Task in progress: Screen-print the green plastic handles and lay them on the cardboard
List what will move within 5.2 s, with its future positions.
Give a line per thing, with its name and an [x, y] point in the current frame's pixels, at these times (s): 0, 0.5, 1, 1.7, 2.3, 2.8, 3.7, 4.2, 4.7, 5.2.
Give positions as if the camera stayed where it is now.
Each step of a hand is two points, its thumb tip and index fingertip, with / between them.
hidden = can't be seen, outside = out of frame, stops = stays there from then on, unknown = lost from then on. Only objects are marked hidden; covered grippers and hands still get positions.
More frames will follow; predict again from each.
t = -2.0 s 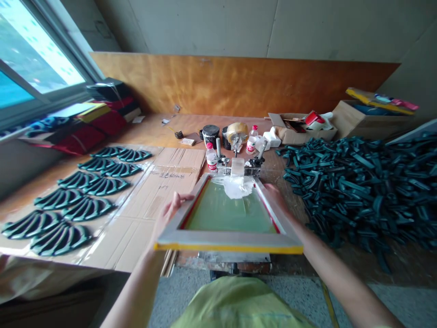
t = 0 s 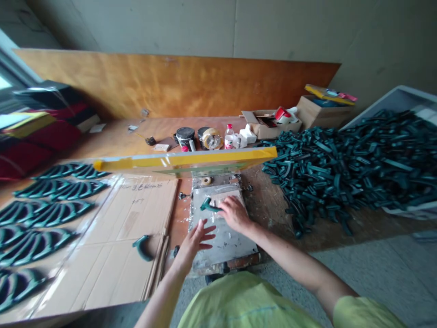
screen-printing frame with yellow tape: [191, 164] [191, 164] [191, 164] [204, 220] [194, 162] [194, 162] [194, 162] [194, 162] [194, 162] [205, 169]
small squeegee: hidden hidden hidden [215, 170] [222, 199] [222, 202] hidden hidden hidden hidden
green plastic handle: [210, 207] [177, 229] [129, 260] stops
green plastic handle: hidden hidden [268, 192] hidden hidden hidden [208, 213] [163, 243] [118, 274] [118, 274]
green plastic handle: hidden hidden hidden hidden hidden hidden hidden hidden [262, 184] [220, 203]
right hand: [218, 216]/[218, 214] [301, 199]/[294, 194] [266, 195]/[266, 188] unknown

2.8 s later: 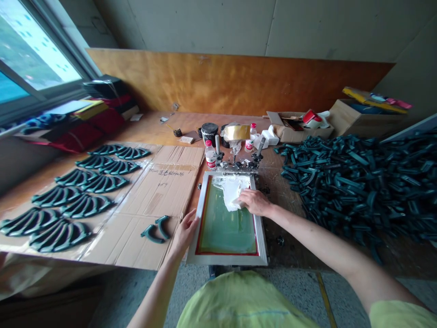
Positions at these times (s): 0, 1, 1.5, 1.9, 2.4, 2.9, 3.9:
screen-printing frame with yellow tape: [229, 218] [229, 218] [229, 218] [229, 218] [231, 162] [229, 217] [228, 217]
small squeegee: [240, 199] hidden hidden hidden hidden [235, 175] [236, 173]
green plastic handle: hidden [228, 205] [184, 225] [145, 243] stops
green plastic handle: hidden hidden hidden [281, 187] [236, 200] hidden hidden
left hand: [200, 217]/[197, 210] [219, 208]/[226, 214] unknown
right hand: [241, 200]/[237, 202] [230, 212]/[231, 213] [318, 205]/[311, 207] [281, 191]/[282, 183] [241, 203]/[236, 200] [238, 181]/[236, 172] [238, 179]/[233, 166]

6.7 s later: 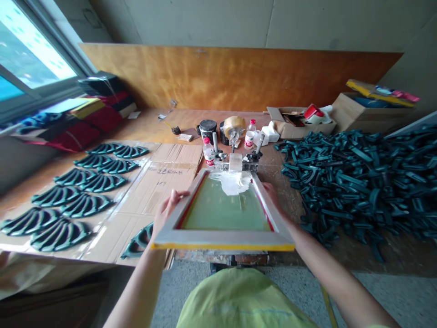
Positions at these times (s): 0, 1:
screen-printing frame with yellow tape: [226, 205] [227, 216]
small squeegee: [236, 163] [234, 196]
left hand: [179, 192]/[189, 194] [199, 214]/[196, 208]
right hand: [260, 184]/[254, 182] [242, 197]/[236, 199]

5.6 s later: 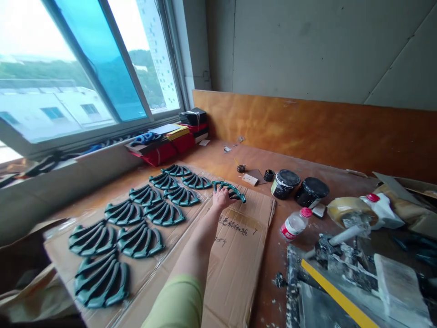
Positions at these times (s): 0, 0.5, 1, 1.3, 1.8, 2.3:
screen-printing frame with yellow tape: [355, 296] [355, 296] [355, 296] [355, 296] [355, 296] outside
bunch of green plastic handles: [229, 190] [223, 180] [244, 214] stops
left hand: [236, 200]/[229, 195] [232, 196]/[227, 187] [228, 243]/[221, 230] [233, 309]/[220, 293] outside/[315, 324] outside

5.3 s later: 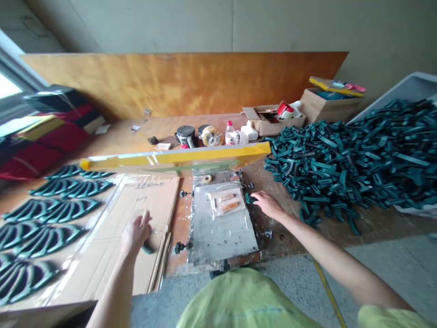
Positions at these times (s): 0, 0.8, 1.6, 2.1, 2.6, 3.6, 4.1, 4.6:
screen-printing frame with yellow tape: [183, 161] [211, 205] [214, 223] [214, 223] [210, 178] [191, 161] [191, 161] [204, 219]
small squeegee: [216, 166] [216, 166] [219, 204] [209, 196] [193, 168] stops
green plastic handle: [251, 199] hidden hidden hidden [225, 202] [130, 248] stops
right hand: [256, 202]/[252, 199] [239, 189]/[236, 186] [232, 200]/[226, 206] [222, 197]/[216, 194] [239, 180]/[239, 178] [286, 220]/[284, 214] [229, 203]/[222, 204] unknown

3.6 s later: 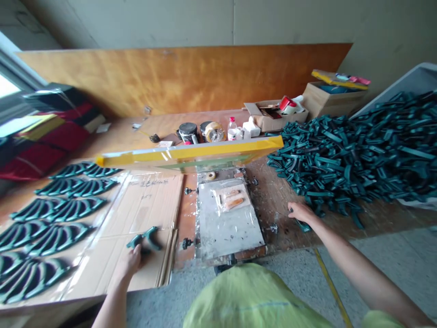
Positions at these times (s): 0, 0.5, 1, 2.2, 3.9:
screen-printing frame with yellow tape: [197, 157] [197, 157] [214, 214] [220, 219] [220, 219]
small squeegee: [206, 162] [206, 162] [206, 162] [209, 180] hidden
left hand: [143, 242]/[138, 253] [145, 184]/[154, 189] [165, 212]/[177, 209] [187, 226]/[184, 217] unknown
right hand: [290, 214]/[288, 209] [234, 198]/[227, 200] unknown

